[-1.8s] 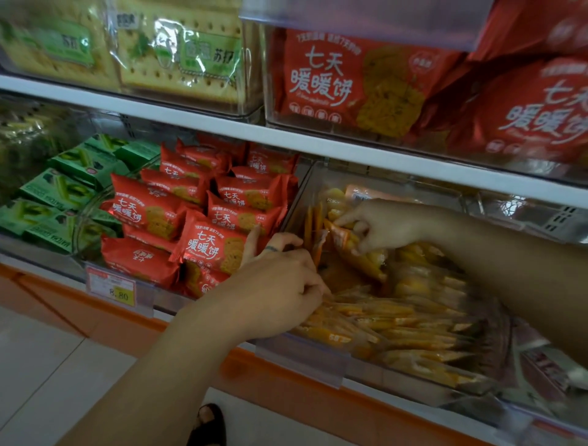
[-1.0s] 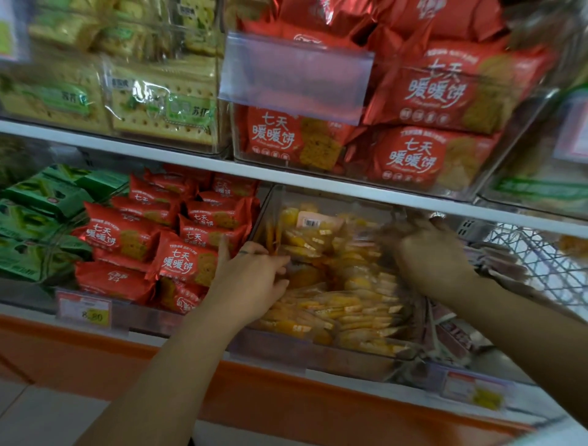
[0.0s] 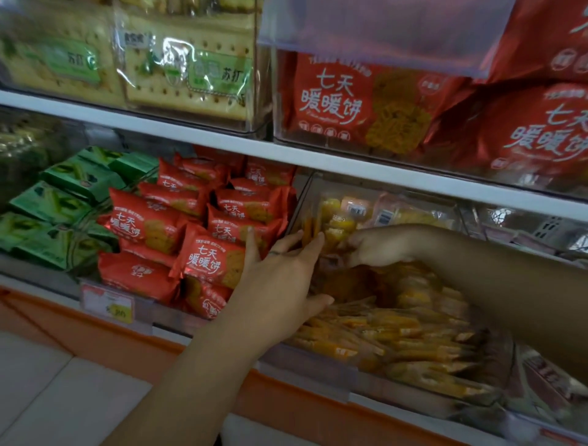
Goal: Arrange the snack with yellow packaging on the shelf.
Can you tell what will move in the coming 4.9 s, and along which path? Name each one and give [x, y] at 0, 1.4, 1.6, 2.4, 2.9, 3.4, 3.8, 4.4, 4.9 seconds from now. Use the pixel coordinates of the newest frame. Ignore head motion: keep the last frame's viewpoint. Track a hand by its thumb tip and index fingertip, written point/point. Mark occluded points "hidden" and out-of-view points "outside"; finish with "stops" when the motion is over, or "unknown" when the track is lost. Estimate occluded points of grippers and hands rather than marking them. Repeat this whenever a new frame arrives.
yellow dried mango packet: [338, 257] hidden [349, 253] [358, 236] [361, 238] [365, 241] [365, 241] [357, 263] [354, 281]
yellow dried mango packet: [317, 228] [317, 228] [317, 228] [319, 256] [338, 274] [340, 289] stops
yellow dried mango packet: [307, 227] [307, 227] [307, 227] hidden hidden [333, 239] [330, 231] [326, 233] [322, 235]
left hand: [336, 289]/[324, 219] [335, 286]/[334, 232] [335, 290]/[338, 251] [312, 237]/[321, 228] [333, 263]/[346, 257] [314, 228]/[338, 216] [305, 246]/[322, 240] [315, 235]/[312, 240] [316, 223]/[318, 231]

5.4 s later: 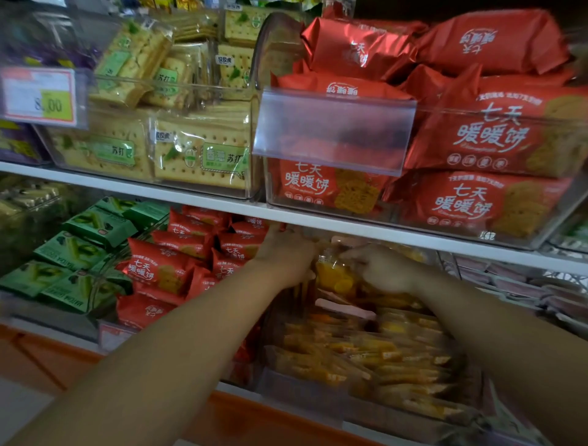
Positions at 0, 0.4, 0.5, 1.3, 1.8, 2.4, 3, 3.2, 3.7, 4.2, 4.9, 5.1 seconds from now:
yellow dried mango packet: [303, 283] [304, 274] [305, 273] [320, 284] [297, 283] [315, 276] [371, 308] [372, 306] [348, 286] [370, 285] [352, 285] [363, 289]
left hand: [312, 268]/[317, 248] [306, 243]/[314, 240] [304, 251]/[312, 249] [318, 270]/[333, 274] [274, 285]/[286, 276] [291, 275]/[298, 259] [356, 310]/[373, 288] [347, 331]/[376, 307] [309, 276]/[309, 267] [316, 304]/[324, 298] [318, 300]/[323, 302] [311, 309]/[323, 302]
right hand: [348, 264]/[333, 258] [354, 254]/[343, 250] [354, 252]/[341, 250] [348, 288]/[334, 284] [301, 278]/[291, 273] [334, 271]/[327, 272] [395, 286]/[382, 291] [387, 310]/[406, 292] [371, 298]/[375, 274] [399, 292]/[390, 268] [373, 288]/[361, 266] [390, 295]/[383, 277]

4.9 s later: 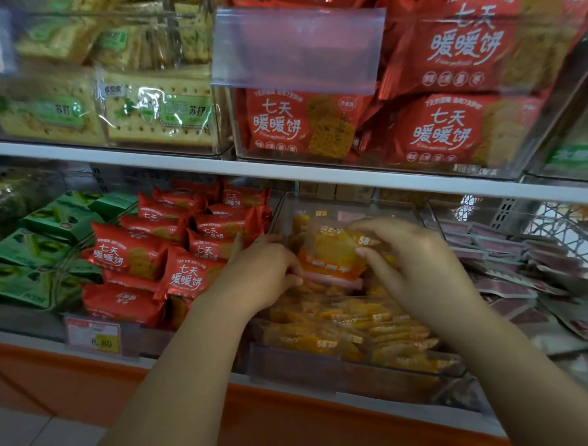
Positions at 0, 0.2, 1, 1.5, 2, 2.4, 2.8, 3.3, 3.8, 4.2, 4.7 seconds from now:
yellow dried mango packet: [331, 282] [331, 282] [331, 282] [331, 282] [331, 282] [338, 281] [316, 262] [315, 260] [329, 271] [326, 273] [330, 258]
yellow dried mango packet: [336, 248] [348, 248] [321, 276] [324, 249] [357, 226] [368, 241] [365, 248] [320, 282] [321, 290] stops
yellow dried mango packet: hidden hidden hidden hidden hidden hidden hidden [324, 227] [337, 254] [330, 259] [347, 237]
left hand: [304, 271]/[309, 274] [297, 280]/[309, 274] [306, 238]/[311, 239] [284, 223]/[293, 229] [295, 238]/[303, 232] [322, 263]/[325, 262] [317, 241]/[317, 239] [319, 243]/[321, 247] [321, 244]/[321, 245] [317, 263]/[326, 248] [329, 238]/[327, 232]
right hand: [357, 246]/[344, 225] [376, 249]/[367, 229] [337, 274]/[318, 259] [350, 253]/[358, 238] [388, 225]/[399, 213] [387, 231]/[385, 213] [382, 234]/[383, 220] [319, 268]/[314, 274] [347, 254]/[351, 257] [345, 261]/[343, 266] [349, 251]/[352, 245]

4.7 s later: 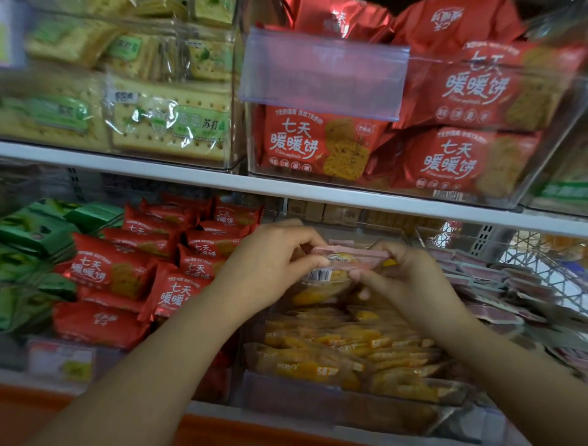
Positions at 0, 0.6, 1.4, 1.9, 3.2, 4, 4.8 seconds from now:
yellow dried mango packet: [331, 280] [366, 337] [250, 275] [246, 282] [350, 369] [395, 404] [409, 296]
yellow dried mango packet: [361, 253] [361, 253] [361, 260] [371, 261] [359, 318] [401, 363] [396, 279]
yellow dried mango packet: [347, 258] [365, 334] [262, 281] [255, 289] [349, 365] [386, 395] [388, 297]
left hand: [332, 258]/[330, 253] [317, 280]/[309, 275] [252, 254]/[235, 239] [241, 253]/[232, 239] [359, 331]/[347, 288] [395, 442]/[393, 326] [386, 304]/[368, 239]
right hand: [350, 272]/[356, 266] [388, 347]/[383, 335] [358, 280]/[352, 244] [391, 263]/[379, 248] [400, 327]/[385, 301] [430, 428]/[401, 322] [414, 316]/[409, 268]

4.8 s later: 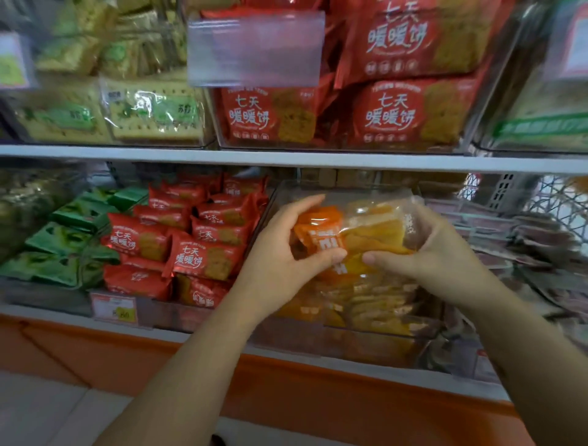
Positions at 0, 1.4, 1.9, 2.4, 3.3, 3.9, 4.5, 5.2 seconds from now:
yellow dried mango packet: [354, 241] [307, 227] [228, 225] [212, 223] [211, 226] [213, 223] [225, 219] [314, 231]
yellow dried mango packet: [360, 230] [400, 218] [333, 193] [316, 206] [319, 199] stops
yellow dried mango packet: [356, 246] [404, 225] [327, 198] [310, 212] hidden hidden hidden hidden
left hand: [347, 251]/[331, 196] [266, 212]/[278, 211] [199, 208]/[196, 202] [182, 204]/[176, 196] [199, 215]/[180, 201] [201, 216]/[183, 200] [210, 220]/[189, 196] [299, 274]/[303, 264]
right hand: [367, 259]/[367, 218] [401, 237]/[416, 196] [329, 206]/[338, 179] [316, 207]/[311, 180] [318, 211]/[316, 215] [296, 211]/[291, 206] [297, 185]/[298, 199] [337, 225]/[315, 216]

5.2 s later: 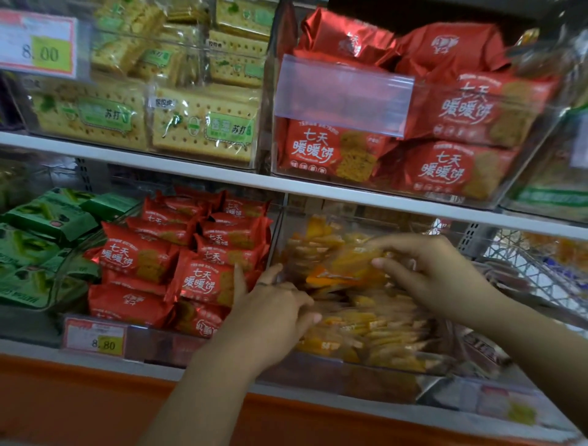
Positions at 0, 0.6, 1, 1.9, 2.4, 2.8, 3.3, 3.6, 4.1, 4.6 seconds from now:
yellow dried mango packet: [347, 265] [309, 294] [304, 301] hidden hidden hidden hidden hidden hidden hidden
left hand: [321, 306]/[318, 295] [311, 304]/[316, 296] [296, 286]/[301, 281] [349, 313]/[348, 275] [358, 328]/[359, 275] [369, 337]/[350, 292] [336, 325]/[348, 289] [342, 325]/[347, 305] [363, 307]/[361, 311] [391, 303]/[392, 304]
right hand: [370, 260]/[351, 250] [309, 291]/[292, 282] [312, 297]/[302, 299] [377, 333]/[381, 299] [384, 345]/[383, 312] [384, 349]/[390, 317] [382, 363]/[381, 329] [385, 367]/[387, 315] [415, 373]/[420, 347] [433, 341]/[428, 289]

